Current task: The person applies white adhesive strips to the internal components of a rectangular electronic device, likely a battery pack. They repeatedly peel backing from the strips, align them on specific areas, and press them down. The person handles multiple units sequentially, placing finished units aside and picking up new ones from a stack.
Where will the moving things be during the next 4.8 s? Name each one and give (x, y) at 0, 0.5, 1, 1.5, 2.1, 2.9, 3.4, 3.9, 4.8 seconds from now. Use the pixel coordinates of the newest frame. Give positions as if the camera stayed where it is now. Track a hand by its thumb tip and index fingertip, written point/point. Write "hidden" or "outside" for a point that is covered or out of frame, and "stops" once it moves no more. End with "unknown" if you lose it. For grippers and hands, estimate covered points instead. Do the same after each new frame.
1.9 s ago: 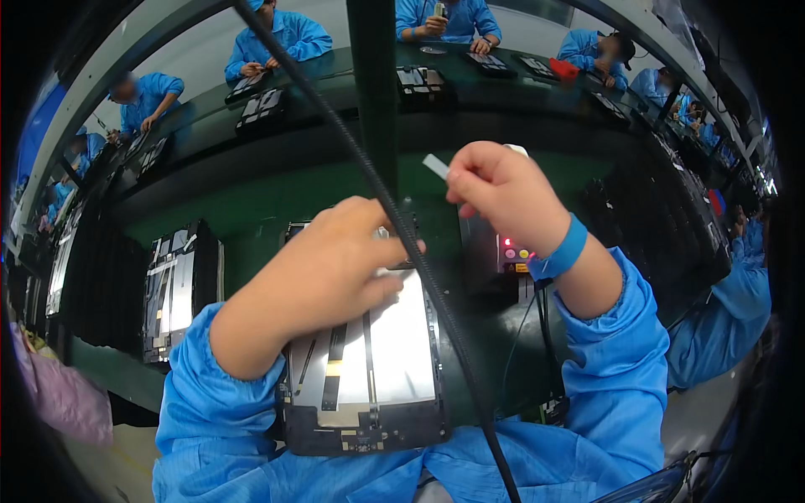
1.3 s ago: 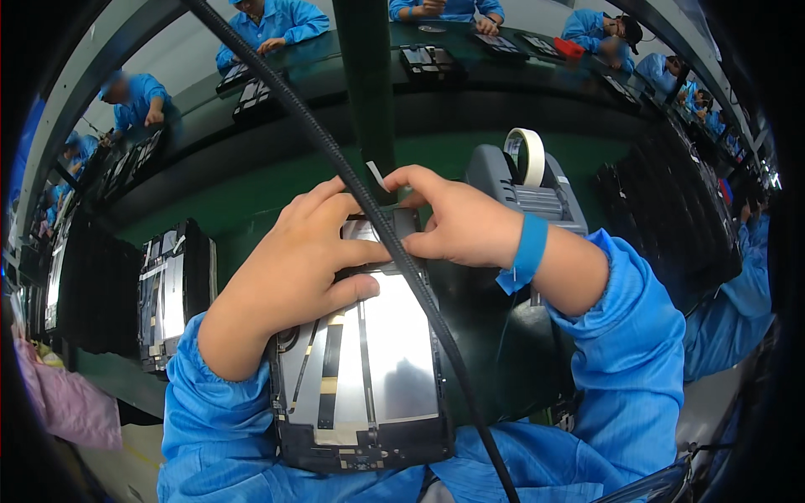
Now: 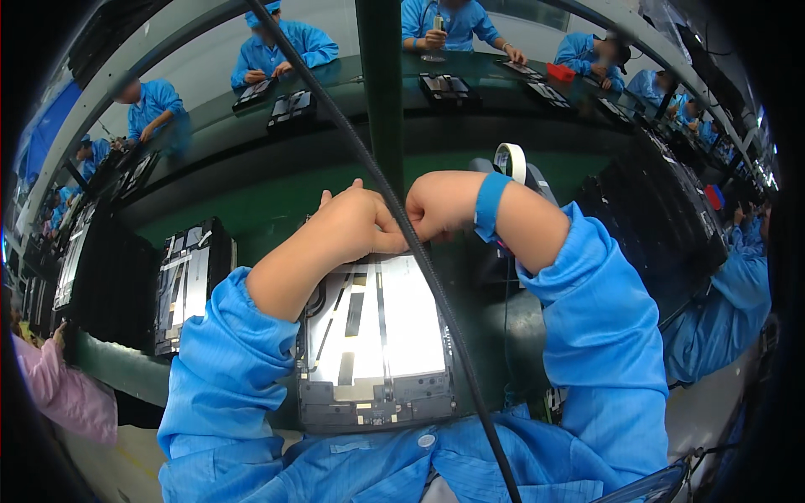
tablet assembly with silver back: (375, 327) (375, 312) (283, 316) (188, 289) (185, 280) (176, 273) (180, 275) (185, 278) (181, 285)
white adhesive strip: hidden (417, 234) (317, 203) (204, 231) (203, 222) hidden hidden hidden hidden
left hand: (401, 246)/(392, 244) (349, 286)/(331, 220) (231, 334)/(202, 262) (152, 301)/(150, 268) (155, 291)/(150, 269) (148, 285)/(145, 301) unknown
right hand: (410, 242)/(426, 238) (441, 281)/(455, 240) (368, 379)/(366, 270) (429, 412)/(410, 357) (484, 377)/(479, 356) (515, 332)/(515, 322) (516, 333)/(518, 324) (527, 331)/(526, 321) (509, 333)/(511, 324)

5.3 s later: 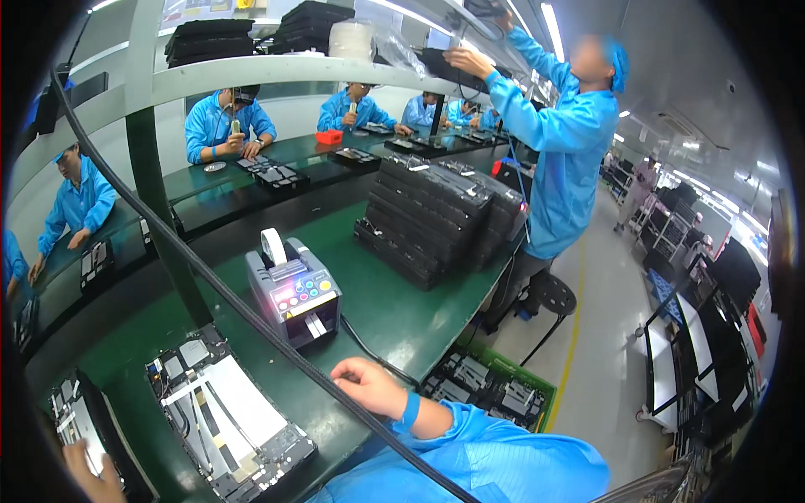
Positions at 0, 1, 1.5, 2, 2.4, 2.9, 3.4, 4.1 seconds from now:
tablet assembly with silver back: (226, 415) (236, 405) (239, 408) (226, 405) (226, 405) (226, 405) (247, 407) (253, 406)
white adhesive strip: hidden hidden hidden hidden hidden (207, 417) (155, 355) (176, 350)
white adhesive strip: hidden hidden hidden hidden hidden (207, 391) (156, 337) (171, 333)
left hand: (120, 443)/(106, 429) (155, 392)/(156, 376) (169, 396)/(166, 380) (165, 402)/(157, 380) (245, 457)/(222, 438) (212, 430)/(196, 418) (186, 401)/(174, 386) (188, 400)/(179, 379)
right hand: (342, 382)/(341, 375) (287, 400)/(276, 379) (332, 353)/(327, 346) (339, 318)/(335, 328) (262, 443)/(258, 439) (215, 408)/(215, 398) (180, 364)/(164, 347) (188, 364)/(186, 346)

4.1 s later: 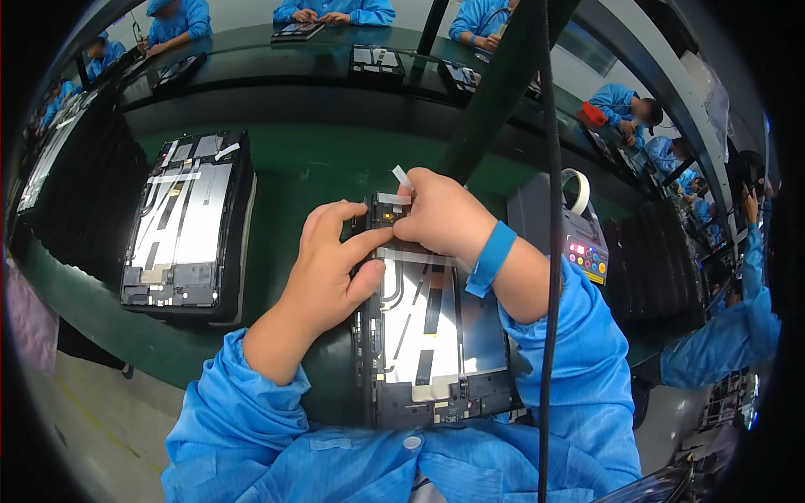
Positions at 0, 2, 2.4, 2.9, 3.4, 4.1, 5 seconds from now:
tablet assembly with silver back: (434, 312) (436, 313) (433, 313) (435, 314) (417, 298) (421, 379) (407, 368)
white adhesive strip: (394, 199) (399, 206) (401, 211) (404, 218) (393, 213) hidden hidden
white adhesive strip: (402, 177) (417, 192) (410, 189) (443, 207) (501, 302) (556, 287) (475, 301)
left hand: (379, 266)/(381, 235) (381, 263)/(389, 235) (380, 262)/(386, 233) (378, 262)/(389, 234) (344, 247)/(366, 226) (468, 347)/(488, 302) (443, 325)/(463, 297)
right hand: (401, 225)/(409, 203) (427, 230)/(409, 211) (403, 222)/(409, 212) (444, 254)/(424, 223) (508, 315)/(485, 290) (509, 328)/(530, 280) (482, 323)/(477, 300)

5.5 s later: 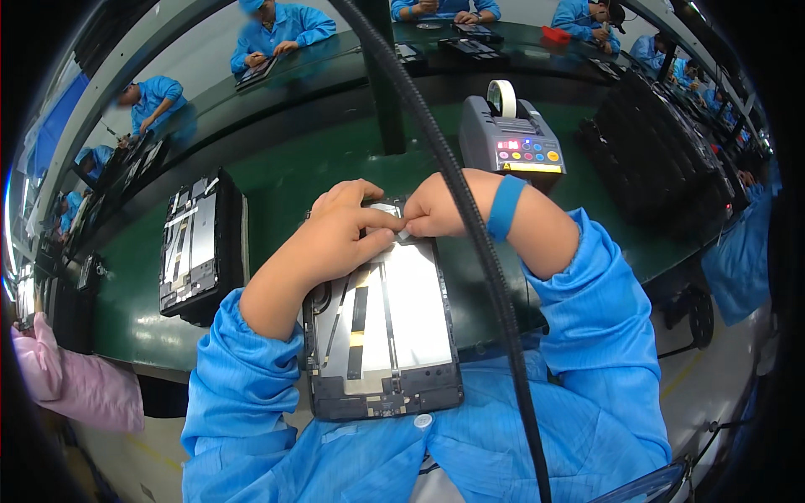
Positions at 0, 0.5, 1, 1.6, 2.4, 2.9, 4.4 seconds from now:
tablet assembly with silver back: (380, 312) (383, 306) (389, 306) (389, 306) (391, 314) (387, 313) (313, 295)
white adhesive strip: (404, 234) (412, 228) (427, 222) (431, 223) (416, 224) (426, 223) (355, 197)
left hand: (387, 237)/(397, 224) (398, 230)/(397, 221) (409, 228)/(404, 226) (402, 232)/(404, 226) (400, 229)/(400, 220) (400, 229)/(401, 224) (269, 355)/(247, 275)
right hand: (414, 228)/(421, 231) (420, 223)/(451, 205) (420, 274)/(422, 257) (478, 481)/(439, 490) (426, 218)/(428, 199) (429, 206)/(428, 197) (388, 346)/(403, 243)

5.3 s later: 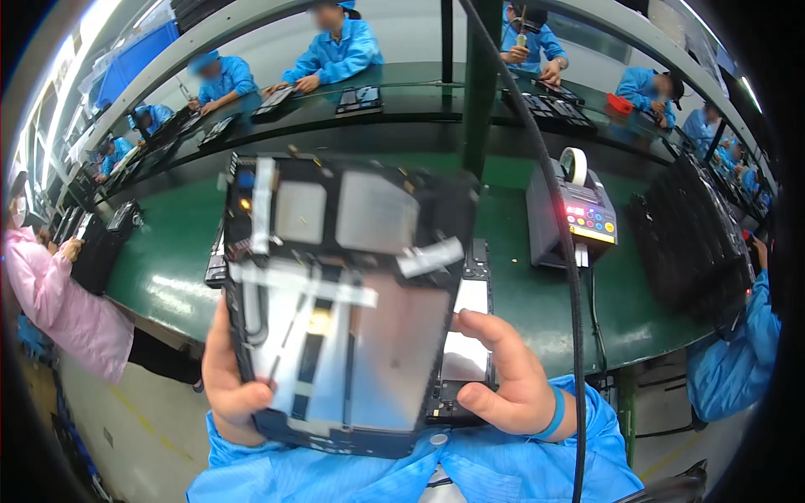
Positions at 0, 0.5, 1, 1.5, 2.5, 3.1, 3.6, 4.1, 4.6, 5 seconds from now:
tablet assembly with silver back: (342, 302) (235, 226) (246, 219) (239, 222) (248, 223) stops
tablet assembly with silver back: (463, 337) (424, 326) (425, 325) (428, 320) (428, 320) (433, 334) (432, 331) stops
white adhesive strip: (263, 205) (217, 179) (231, 172) (233, 172) stops
white adhesive strip: (430, 258) (274, 175) (286, 170) (270, 168) (282, 170) stops
white adhesive strip: hidden hidden hidden hidden (430, 350) (384, 227) (369, 223) (356, 225) (365, 253) (367, 233)
white adhesive strip: hidden hidden hidden hidden (472, 323) (408, 234) (386, 219) (373, 221) (386, 249) (386, 228)
left hand: (261, 391)/(231, 286) (192, 236)/(203, 207) (211, 233)/(212, 205) (197, 230)/(195, 207) (420, 365)/(416, 355) (382, 265)/(382, 249) (389, 271)/(384, 254) (388, 270)/(385, 259) (374, 273)/(376, 266) (379, 278)/(384, 268)
right hand: (457, 395)/(461, 316) (477, 369)/(476, 326) (485, 359)/(482, 332) (577, 285)/(588, 274) (437, 355)/(437, 337) (411, 280)/(399, 238) (400, 251)/(380, 228) (391, 247)/(369, 230) (398, 261)/(376, 250) (397, 256)/(381, 235)

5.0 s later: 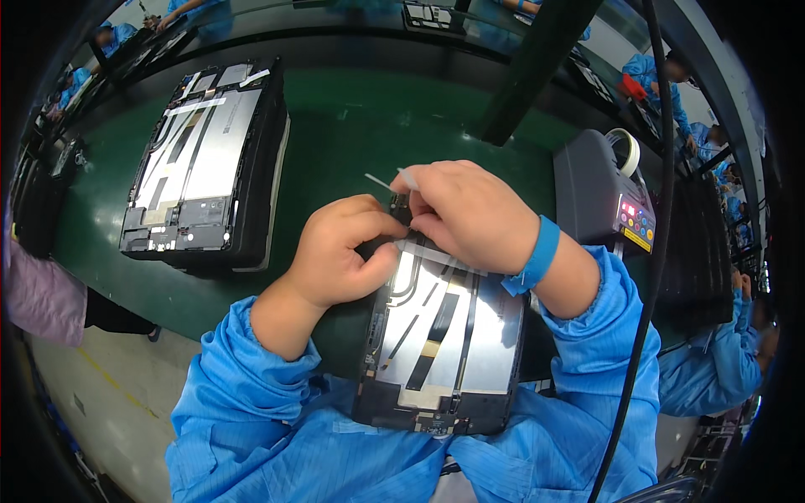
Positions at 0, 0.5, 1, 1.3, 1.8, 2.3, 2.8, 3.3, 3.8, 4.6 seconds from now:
tablet assembly with silver back: (440, 318) (443, 317) (441, 317) (442, 315) (446, 312) (447, 309) (447, 310) (442, 310) (444, 309) (418, 249)
white adhesive strip: (379, 182) (387, 166) (411, 172) (427, 174) (428, 221) (422, 222) (431, 208) (430, 203) (430, 202) (417, 167)
white adhesive strip: (407, 179) (411, 158) (425, 151) (443, 155) (443, 191) (442, 181) (451, 181) (453, 150) (480, 177) (514, 215)
left hand: (388, 248)/(396, 235) (387, 246)/(395, 239) (385, 248)/(403, 229) (394, 254)/(405, 225) (410, 259)/(412, 226) (418, 277)/(409, 227) (413, 265)/(411, 226) (413, 263)/(410, 229) (398, 257)/(403, 220) (400, 358)/(340, 290)
right hand: (417, 220)/(401, 189) (414, 212)/(408, 174) (423, 214)/(429, 178) (425, 224)/(437, 187) (443, 223)/(441, 208) (431, 219)/(436, 206) (442, 203)/(447, 211) (443, 199)/(451, 193) (453, 268)/(430, 235) (473, 271)/(490, 206)

